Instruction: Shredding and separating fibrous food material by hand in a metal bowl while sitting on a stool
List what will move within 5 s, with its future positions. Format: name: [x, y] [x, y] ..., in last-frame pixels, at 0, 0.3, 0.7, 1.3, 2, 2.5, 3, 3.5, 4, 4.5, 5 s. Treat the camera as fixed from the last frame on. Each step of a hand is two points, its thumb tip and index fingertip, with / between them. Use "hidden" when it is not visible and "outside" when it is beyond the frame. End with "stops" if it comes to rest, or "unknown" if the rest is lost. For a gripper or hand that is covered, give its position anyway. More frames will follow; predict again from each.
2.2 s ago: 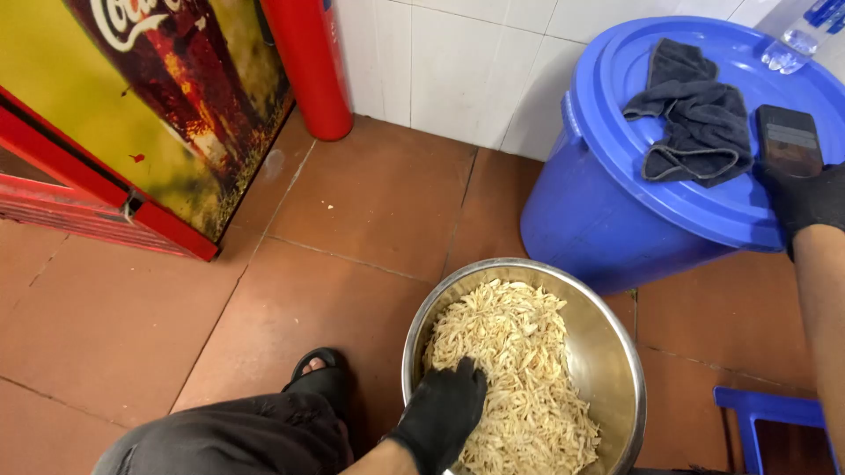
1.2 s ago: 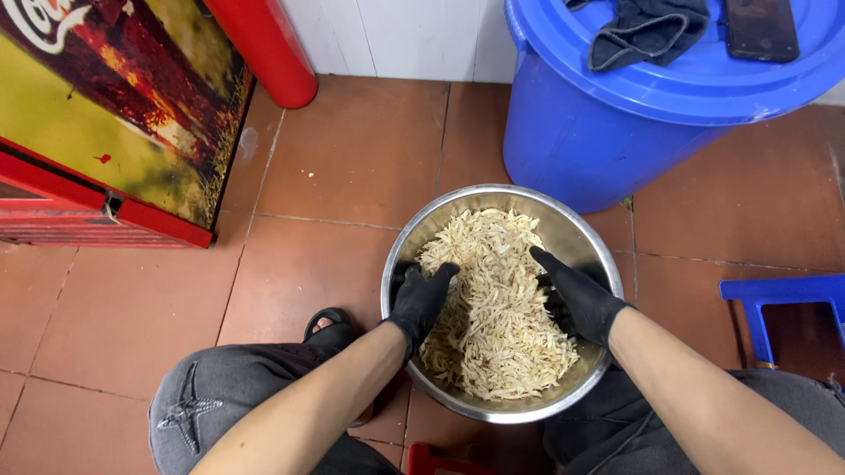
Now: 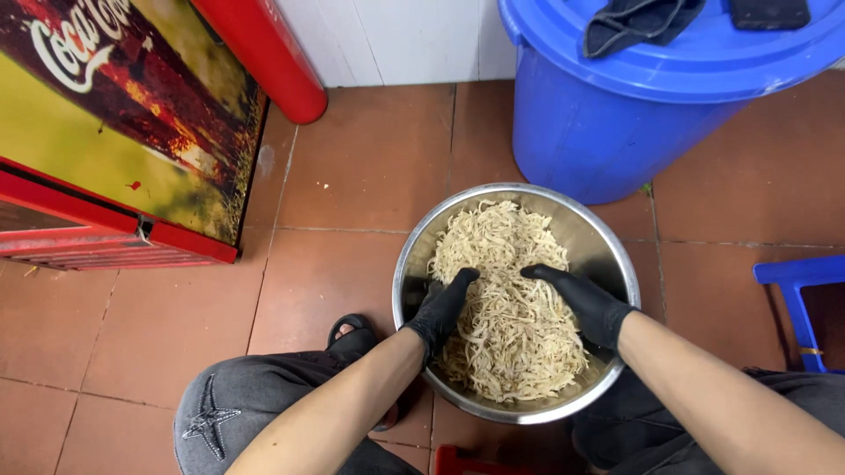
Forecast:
pile of shredded chicken: [506, 301] [514, 310] [524, 305] [512, 283] [528, 284] [521, 283] [509, 275] [518, 274] [515, 269] [508, 274] [507, 275]
left hand: [491, 256]/[448, 275] [503, 249]/[470, 277] [501, 260]/[493, 271] [481, 278]/[446, 293] [476, 277]/[491, 280] [476, 278]/[483, 282] [461, 253]/[476, 265] [497, 257]/[458, 260] [519, 263]/[474, 246] [462, 247]/[448, 241] [493, 315]/[470, 309]
right hand: [514, 268]/[531, 287] [516, 261]/[526, 271] [523, 263]/[519, 260] [542, 284]/[563, 307] [541, 281]/[541, 288] [538, 282]/[566, 268] [539, 281]/[572, 245] [533, 292]/[531, 245] [532, 288]/[529, 257] [552, 267]/[564, 259] [554, 290]/[538, 254]

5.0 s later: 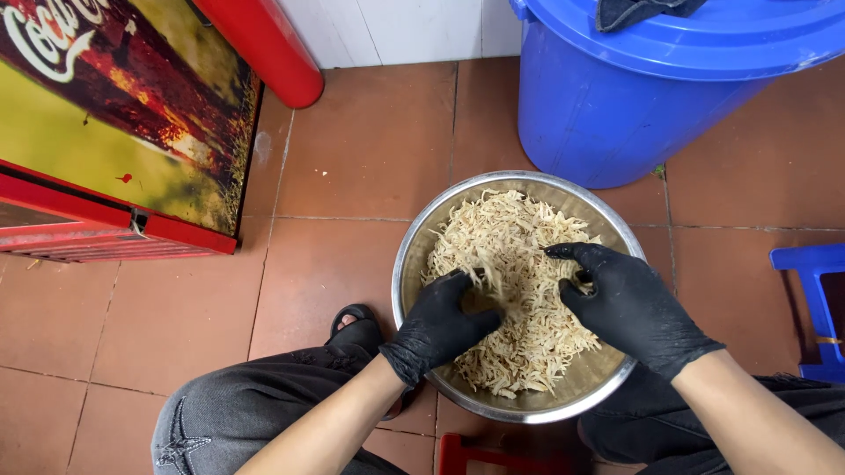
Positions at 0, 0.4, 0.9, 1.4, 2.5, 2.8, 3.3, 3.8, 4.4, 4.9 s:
pile of shredded chicken: [512, 290] [512, 308] stops
left hand: [498, 314]/[473, 307] [488, 279]/[480, 302] [506, 276]/[501, 265] [509, 275]/[501, 269] [523, 282]/[512, 278] [513, 276]/[503, 266] [511, 278]/[500, 267] [511, 278]/[505, 269] [497, 269]/[483, 270] [499, 280]/[508, 264]
right hand: [563, 289]/[545, 250] [556, 268]/[557, 236] [520, 281]/[518, 272] [513, 276]/[522, 267] [513, 290]/[531, 278] [520, 275]/[531, 273] [521, 279]/[523, 269] [518, 280]/[524, 271] [569, 251]/[567, 240] [558, 315]/[576, 312]

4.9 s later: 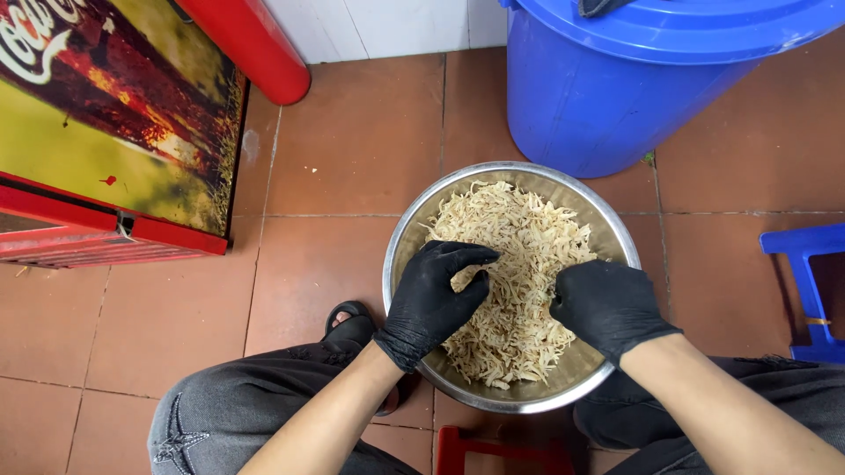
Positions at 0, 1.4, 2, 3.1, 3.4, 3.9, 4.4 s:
left hand: [489, 272]/[497, 255] [489, 274]/[490, 272] [501, 280]/[504, 271] [483, 268]/[479, 269] [500, 279]/[497, 267] [506, 271]/[501, 263] [497, 273]/[493, 271]
right hand: [550, 306]/[568, 302] [521, 289]/[518, 281] [524, 283]/[519, 274] [579, 311]/[589, 300] [525, 272]/[525, 270] [509, 271]/[521, 252] [539, 254]/[552, 233]

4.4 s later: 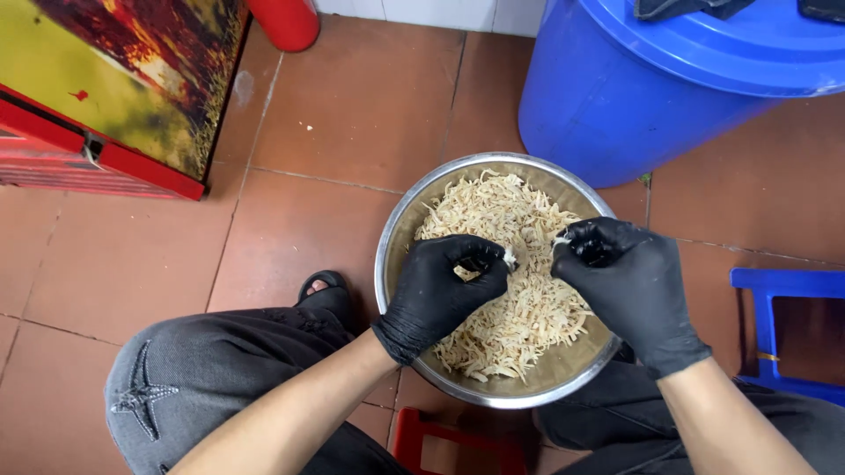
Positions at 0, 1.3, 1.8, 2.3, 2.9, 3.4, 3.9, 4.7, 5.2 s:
small chicken piece: [511, 257] [527, 259] [495, 259] [515, 246] [521, 262] [505, 259] [508, 255] [509, 263] [476, 248]
left hand: [508, 266]/[504, 264] [485, 256]/[484, 254] [487, 250]/[499, 277] [516, 259]/[500, 251] [484, 238]/[476, 237] [505, 264]/[496, 259] [500, 258]/[496, 260] [512, 274]/[499, 268] [490, 253]/[472, 256]
right hand: [550, 253]/[567, 235] [539, 272]/[535, 255] [509, 298]/[504, 271] [517, 258]/[521, 259] [525, 283]/[527, 266] [505, 283]/[520, 269] [521, 280]/[526, 262] [511, 281]/[525, 268] [594, 264]/[589, 249]

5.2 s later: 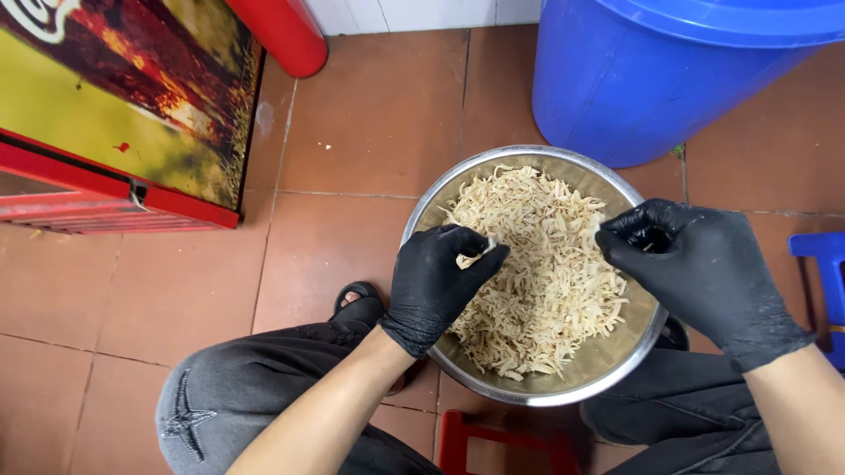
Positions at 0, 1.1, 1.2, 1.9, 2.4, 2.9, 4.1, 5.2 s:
pile of shredded chicken: [531, 272] [507, 268] [508, 268] [519, 274] [521, 276] [522, 275] [517, 286] [517, 286]
left hand: [503, 248]/[486, 253] [487, 221]/[480, 233] [476, 224]/[498, 244] [497, 242]/[464, 236] [501, 248]/[491, 247] [499, 250]/[493, 223] [524, 255]/[508, 222] [503, 215]/[500, 211]
right hand: [613, 248]/[607, 233] [512, 202]/[554, 230] [515, 204]/[543, 228] [534, 246]/[551, 253] [530, 234]/[529, 234] [507, 218]/[505, 231] [524, 264]/[531, 249] [538, 230]/[546, 218]

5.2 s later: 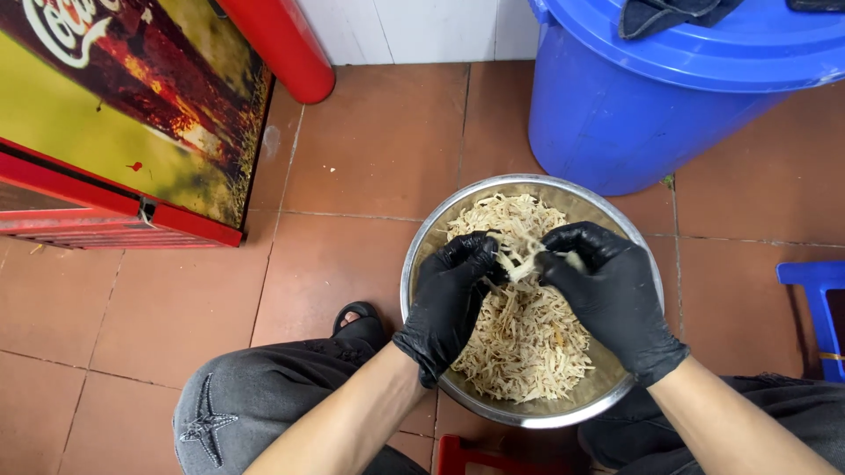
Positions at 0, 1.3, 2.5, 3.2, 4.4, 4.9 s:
chicken chunk: [522, 265] [518, 269] [519, 255] [527, 254] [526, 264] [547, 249]
left hand: [503, 241]/[500, 238] [506, 253]/[504, 252] [507, 259]/[508, 256] [499, 251]/[505, 255] [515, 271]/[510, 266] [512, 272]/[505, 267]
right hand: [536, 257]/[543, 245] [517, 259]/[525, 251] [507, 263]/[524, 251] [505, 251]/[525, 243] [512, 265]/[527, 257] [535, 258]/[543, 256]

